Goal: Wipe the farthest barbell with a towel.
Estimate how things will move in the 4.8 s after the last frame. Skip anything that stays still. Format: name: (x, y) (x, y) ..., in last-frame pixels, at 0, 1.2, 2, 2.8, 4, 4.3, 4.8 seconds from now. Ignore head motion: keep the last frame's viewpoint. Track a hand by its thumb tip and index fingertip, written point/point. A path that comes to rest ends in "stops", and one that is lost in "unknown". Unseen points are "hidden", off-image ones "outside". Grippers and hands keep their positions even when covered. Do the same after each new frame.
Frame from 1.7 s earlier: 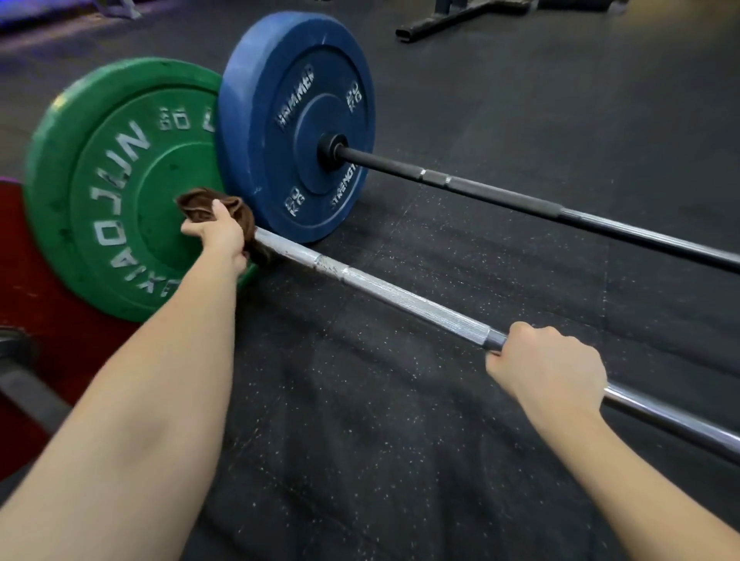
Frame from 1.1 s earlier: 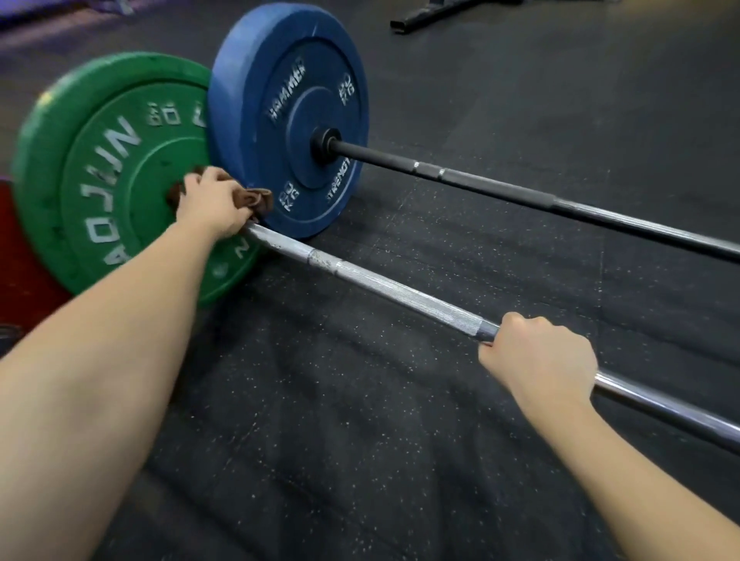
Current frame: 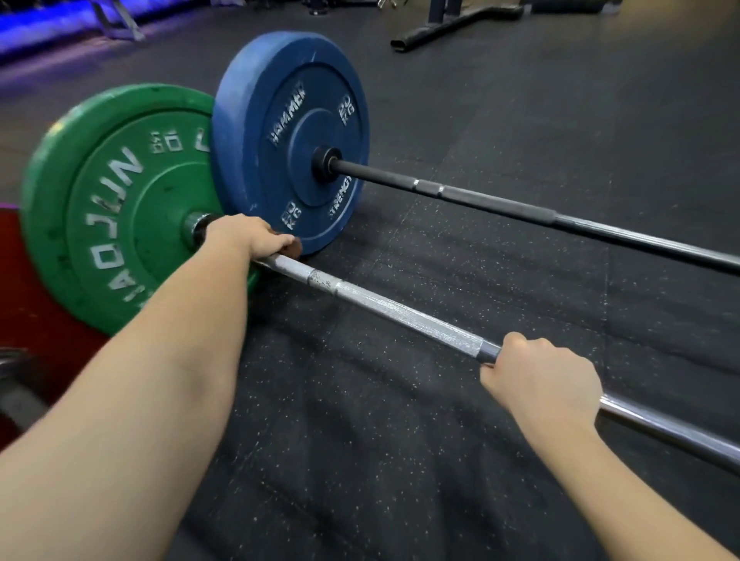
brown towel: (277, 245) (325, 260) (320, 250) (391, 280) (468, 311) (462, 317) (500, 323)
left hand: (291, 234)/(266, 237) (328, 247)/(315, 258) (311, 242)/(294, 256) (388, 279)/(364, 286) (462, 303)/(439, 311) (456, 297)/(439, 318) (492, 317)/(466, 321)
right hand: (496, 358)/(519, 365) (498, 358)/(520, 366) (498, 358)/(518, 365) (499, 360)/(520, 369) (628, 436)/(664, 402) (676, 453)/(723, 465) (679, 454)/(736, 475)

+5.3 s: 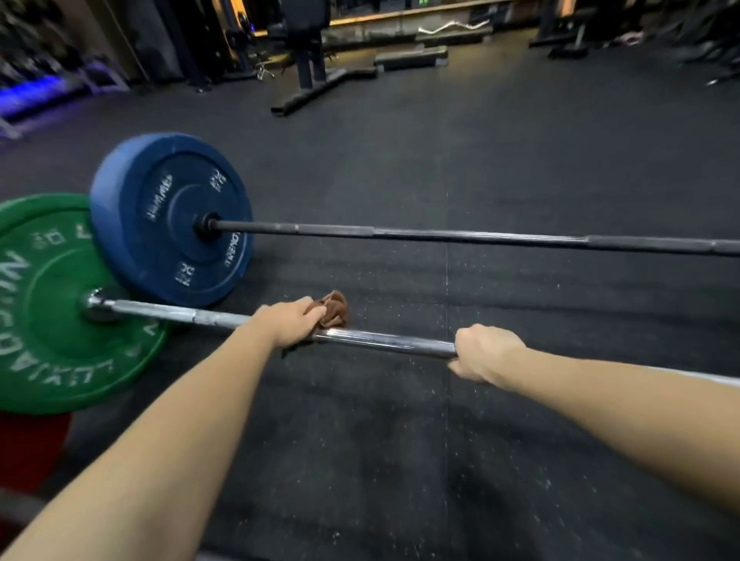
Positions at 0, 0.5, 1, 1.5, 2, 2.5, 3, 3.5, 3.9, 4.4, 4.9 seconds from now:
brown towel: (328, 312) (416, 323) (353, 318) (409, 322) (399, 323) (436, 334) (488, 340) (431, 348) (542, 353) (457, 338) (578, 350)
left hand: (323, 306)/(309, 314) (409, 322)/(390, 332) (344, 311)/(331, 326) (401, 322)/(387, 333) (389, 318)/(374, 328) (432, 316)/(429, 325) (401, 317)/(385, 344) (397, 319)/(391, 322) (397, 317)/(382, 341) (405, 318)/(378, 343) (406, 315)/(381, 346)
right hand: (451, 360)/(467, 357) (456, 356)/(470, 355) (460, 356)/(476, 362) (456, 357)/(474, 358) (455, 354)/(473, 358) (416, 365)/(428, 302) (484, 339)/(521, 336) (421, 360)/(428, 329) (538, 349)/(564, 354) (446, 334)/(485, 344) (570, 335)/(616, 357)

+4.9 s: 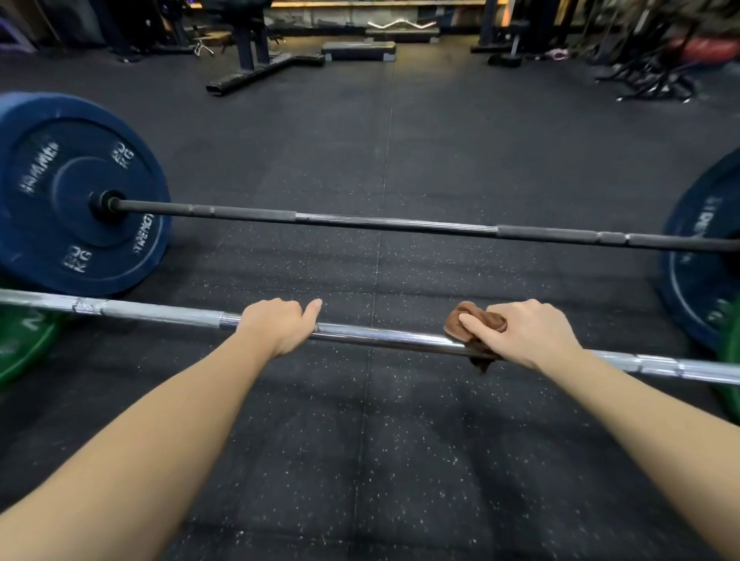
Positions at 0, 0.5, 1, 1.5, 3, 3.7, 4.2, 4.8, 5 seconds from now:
brown towel: (474, 329) (375, 322) (427, 328) (402, 324) (472, 328) (577, 339) (455, 325) (558, 349) (504, 335)
left hand: (316, 298)/(290, 332) (306, 304)/(289, 326) (286, 315)/(292, 314) (287, 316)/(292, 318) (404, 309)/(383, 327) (396, 325)/(391, 324) (402, 316)/(389, 332) (390, 330)/(395, 336) (400, 328)/(398, 337)
right hand: (466, 315)/(507, 335) (365, 310)/(405, 327) (416, 309)/(453, 333) (393, 313)/(433, 329) (471, 311)/(496, 339) (581, 331)/(604, 355) (458, 325)/(475, 337) (553, 327)/(575, 350) (513, 326)/(529, 350)

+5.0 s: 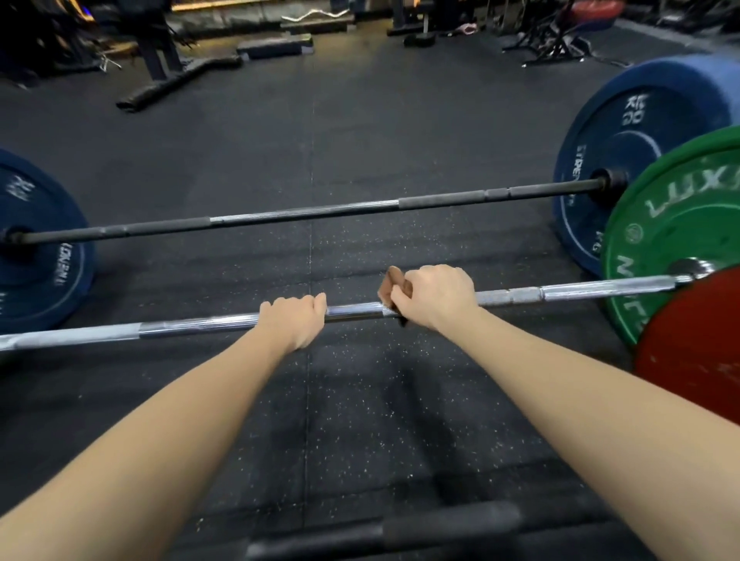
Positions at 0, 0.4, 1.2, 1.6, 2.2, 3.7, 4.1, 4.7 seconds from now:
brown towel: (397, 291) (457, 288) (390, 294) (471, 298) (392, 291) (498, 299) (489, 280) (471, 289)
left hand: (309, 303)/(310, 312) (303, 311)/(314, 317) (304, 310)/(312, 313) (297, 314)/(310, 312) (305, 304)/(305, 313) (382, 302)/(389, 303) stops
right hand: (401, 282)/(420, 300) (463, 274)/(477, 292) (387, 283)/(406, 298) (455, 271)/(479, 278) (387, 287)/(415, 294) (489, 272)/(504, 282) (496, 279)/(511, 284) (474, 273)/(486, 275)

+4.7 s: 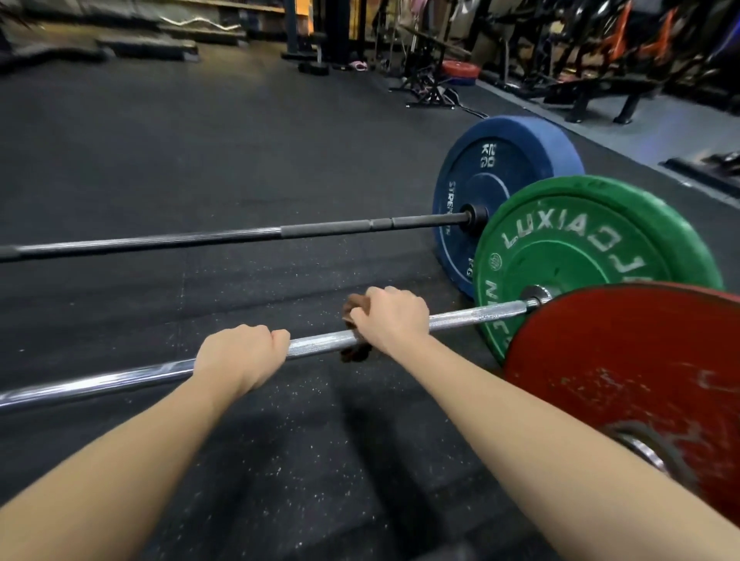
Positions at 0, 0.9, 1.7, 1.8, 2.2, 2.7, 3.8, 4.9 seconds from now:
brown towel: (356, 323) (421, 316) (474, 320) (473, 314) (414, 318) (482, 297) (411, 306) (450, 306)
left hand: (254, 346)/(266, 345) (257, 348)/(267, 348) (256, 349)/(265, 347) (255, 350)/(265, 347) (253, 349)/(264, 348) (253, 349)/(263, 345) (273, 333)/(264, 345) (272, 353)/(259, 353)
right hand: (358, 307)/(371, 307) (416, 300)/(434, 303) (468, 288)/(491, 290) (461, 289)/(486, 294) (410, 299)/(428, 307) (481, 284)/(497, 293) (421, 321)/(426, 310) (470, 280)/(470, 290)

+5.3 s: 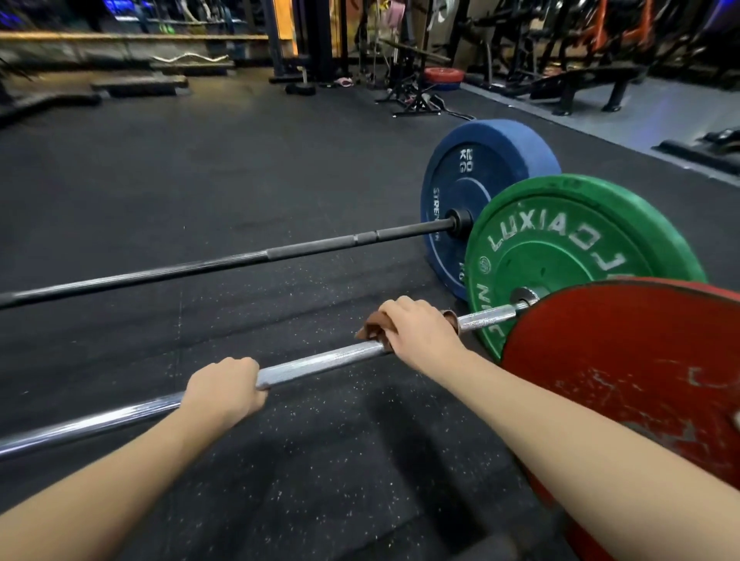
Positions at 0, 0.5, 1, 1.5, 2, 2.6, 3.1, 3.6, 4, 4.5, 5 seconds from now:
brown towel: (387, 325) (384, 301) (402, 226) (413, 217) (407, 214) (419, 211) (414, 210) (360, 219) (406, 208) (384, 215) (363, 214)
left hand: (265, 376)/(249, 377) (298, 303)/(271, 329) (313, 263)/(295, 239) (316, 259)/(294, 248) (313, 257)/(291, 246) (313, 253)/(293, 243) (313, 258)/(292, 239) stops
right hand: (384, 323)/(385, 316) (383, 289)/(387, 291) (391, 211)/(411, 208) (411, 216)/(431, 214) (404, 218)/(417, 214) (420, 213)/(420, 208) (411, 210)/(416, 208) (359, 223)/(355, 218) (411, 212)/(401, 208) (384, 217)/(379, 214) (367, 220)/(359, 213)

